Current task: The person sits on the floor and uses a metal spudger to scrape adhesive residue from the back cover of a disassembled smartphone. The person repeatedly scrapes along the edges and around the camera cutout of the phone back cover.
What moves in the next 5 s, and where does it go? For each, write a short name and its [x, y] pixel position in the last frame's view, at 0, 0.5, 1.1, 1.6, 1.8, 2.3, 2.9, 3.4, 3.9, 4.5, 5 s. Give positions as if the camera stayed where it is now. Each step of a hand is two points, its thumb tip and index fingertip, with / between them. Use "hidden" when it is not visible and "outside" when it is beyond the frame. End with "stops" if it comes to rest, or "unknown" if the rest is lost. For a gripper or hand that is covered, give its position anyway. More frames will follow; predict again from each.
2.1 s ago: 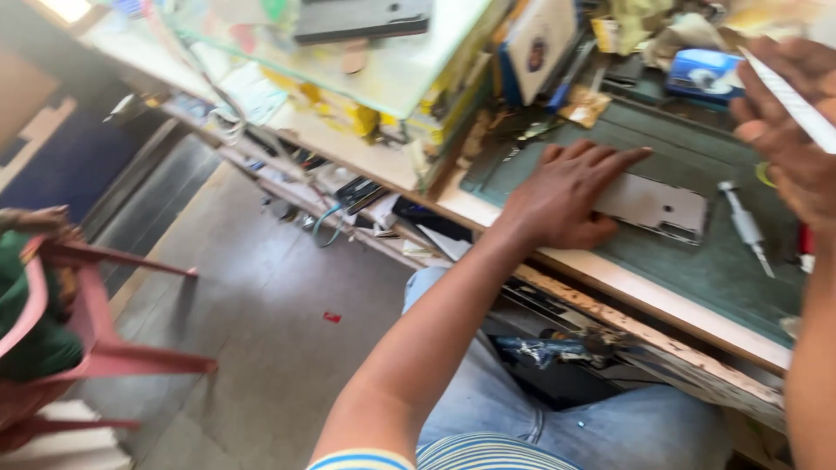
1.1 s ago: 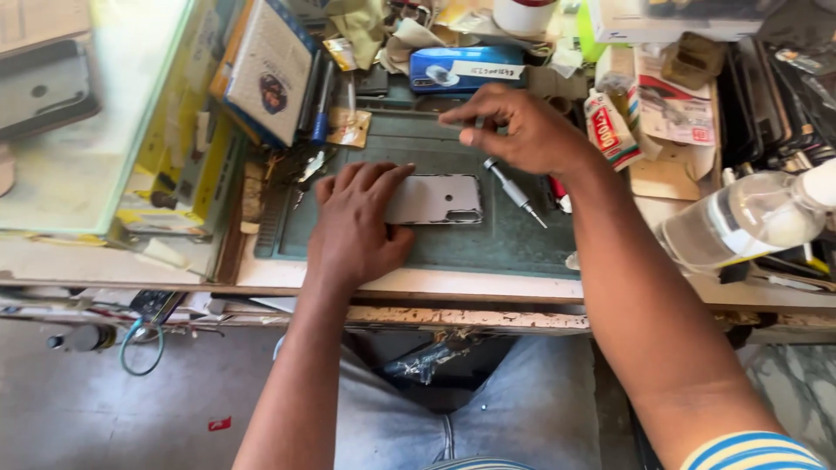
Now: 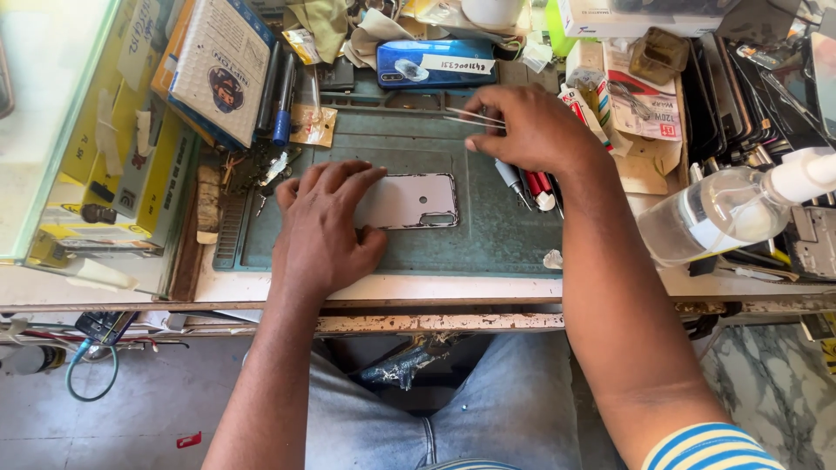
grey phone back cover: [395, 201] [395, 201] [404, 193] [408, 190] [410, 190] [412, 192] [413, 191] [414, 192] [419, 186] stops
metal tweezers: [486, 121] [465, 152] [475, 154] [469, 151] [468, 153] [456, 158] [457, 158] [468, 155] [467, 152] [462, 154] [461, 143]
left hand: [366, 236]/[377, 170] [316, 182]/[320, 159] [390, 198]/[352, 156] [396, 198]/[370, 168] [400, 199]/[373, 168] [399, 201]/[373, 171] [400, 200]/[373, 169] [400, 201]/[373, 170] [406, 195]/[378, 164] stops
right hand: [474, 144]/[470, 119] [453, 168]/[433, 151] [464, 170]/[457, 160] [457, 167]/[456, 156] [456, 167]/[455, 157] [450, 170]/[448, 160] [454, 170]/[452, 163] [460, 169]/[460, 160] [459, 167]/[459, 153] [452, 166]/[454, 154] [445, 164]/[446, 150]

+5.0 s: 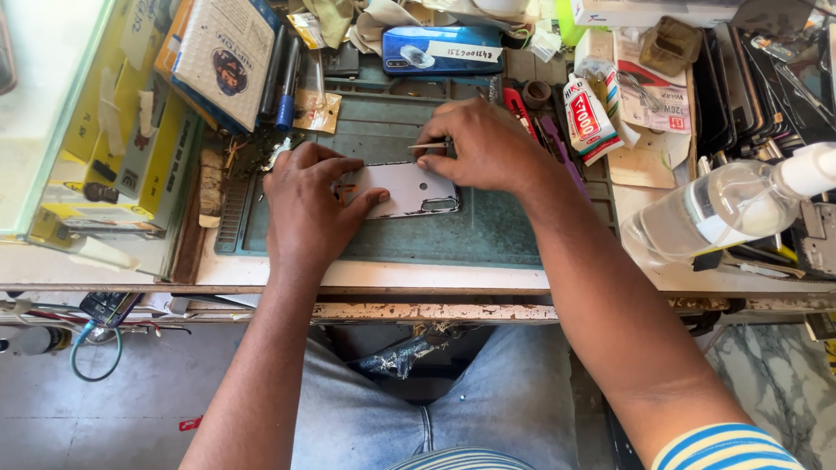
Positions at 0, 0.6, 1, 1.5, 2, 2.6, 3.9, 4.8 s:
grey phone back cover: [395, 189] [396, 186] [400, 183] [402, 181] [402, 181] [402, 181] [402, 181] [410, 179]
metal tweezers: [441, 145] [443, 136] [459, 108] [420, 158] [438, 81] [450, 112] [455, 118] [479, 113]
left hand: [381, 196]/[356, 166] [386, 195]/[359, 164] [390, 191]/[361, 163] [404, 190]/[382, 171] [372, 158]/[364, 185] [307, 138]/[321, 129] [330, 146]/[338, 137] [410, 196]/[368, 152]
right hand: [425, 166]/[426, 152] [431, 144]/[440, 133] [443, 111]/[452, 115] [400, 177]/[393, 177] [428, 114]/[423, 90] [441, 96]/[433, 56] [425, 133]/[423, 119] [447, 134]/[447, 121]

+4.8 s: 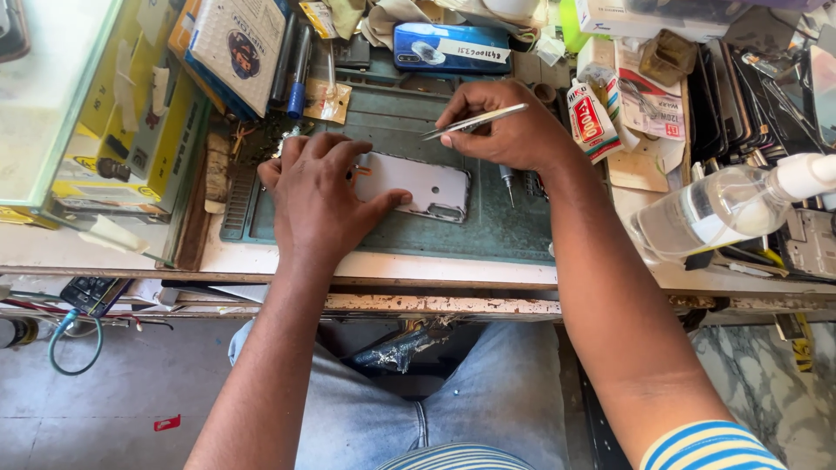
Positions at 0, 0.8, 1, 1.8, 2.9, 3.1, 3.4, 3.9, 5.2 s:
grey phone back cover: [408, 184] [395, 178] [397, 174] [388, 171] [396, 159] stops
metal tweezers: [478, 120] [491, 117] [489, 117] [471, 225] [458, 231] stops
left hand: [405, 201]/[364, 154] [392, 192]/[356, 148] [391, 191]/[358, 152] [394, 193]/[365, 152] [398, 190]/[376, 145] stops
right hand: [445, 140]/[445, 127] [454, 136]/[444, 129] [455, 135]/[445, 128] [439, 216]/[443, 201] [434, 213]/[435, 203] [436, 211]/[442, 204] stops

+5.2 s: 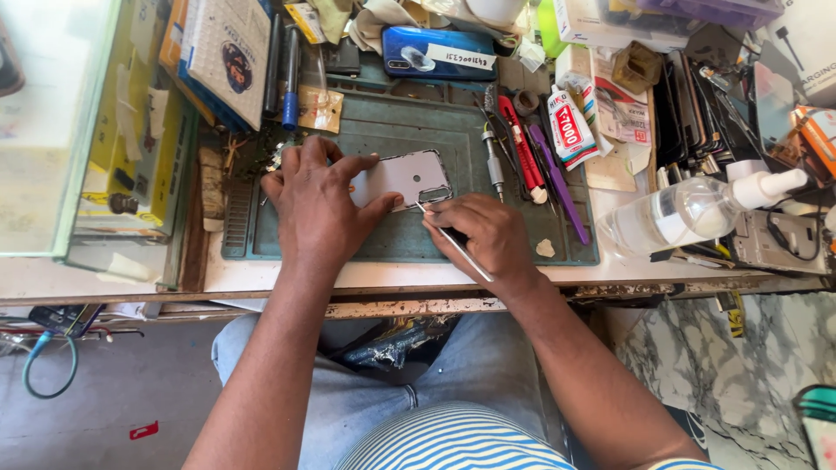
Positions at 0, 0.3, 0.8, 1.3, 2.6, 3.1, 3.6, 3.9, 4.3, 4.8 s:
metal tweezers: [455, 242] [460, 240] [462, 236] [471, 235] [478, 241] [524, 219] [488, 234] [484, 243] [507, 213] [485, 216]
left hand: [394, 205]/[369, 165] [396, 205]/[369, 164] [395, 204]/[370, 163] [396, 203]/[369, 165] [397, 202]/[367, 163] [397, 203]/[367, 163] [419, 224]/[405, 177] [419, 230]/[416, 218] [426, 299]/[425, 301] [427, 327]/[428, 260]
right hand: [428, 226]/[434, 219] [433, 224]/[437, 219] [437, 220]/[439, 212] [445, 217]/[449, 209] [442, 227]/[453, 221] [494, 201]/[501, 195] [455, 227]/[461, 215] [445, 241]/[449, 230] [475, 204]/[477, 194] [452, 213]/[455, 203]

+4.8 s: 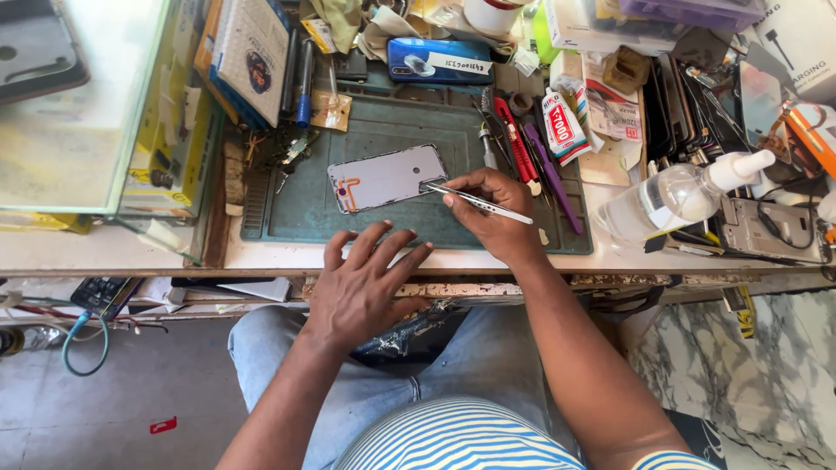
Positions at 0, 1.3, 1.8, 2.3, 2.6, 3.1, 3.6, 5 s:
metal tweezers: [478, 202] [449, 230] [450, 228] [453, 226] [452, 226] [454, 228] [452, 229] [456, 222]
left hand: [424, 306]/[423, 241] [396, 199]/[384, 179] stops
right hand: [448, 200]/[450, 190] [429, 213]/[434, 209] [427, 213]/[430, 204] [428, 212]/[436, 201] [428, 210]/[435, 203] [431, 209]/[436, 206] [428, 210]/[434, 205] [431, 204]/[436, 198]

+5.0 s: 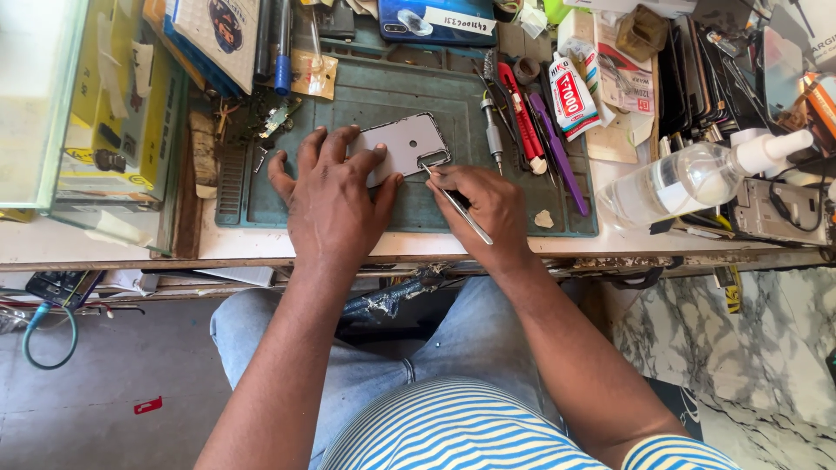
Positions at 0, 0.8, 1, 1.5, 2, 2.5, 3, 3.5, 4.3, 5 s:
metal tweezers: [457, 205] [464, 200] [463, 201] [466, 203] [479, 196] [475, 211] [494, 211] [491, 192] [457, 207] [463, 201]
left hand: [392, 182]/[378, 160] [392, 181]/[378, 159] [392, 181]/[378, 159] [392, 182]/[379, 160] [391, 182]/[378, 160] [398, 183]/[380, 152] [410, 203]/[410, 201] [437, 232]/[407, 204] [432, 232]/[404, 178] [435, 231]/[405, 179]
right hand: [431, 185]/[436, 178] [429, 186]/[437, 173] [429, 184]/[437, 175] [438, 183]/[443, 174] [454, 172]/[461, 166] [437, 193]/[447, 184] [456, 204]/[462, 204] [449, 176]/[457, 170] [435, 185]/[440, 178] [435, 182]/[444, 173]

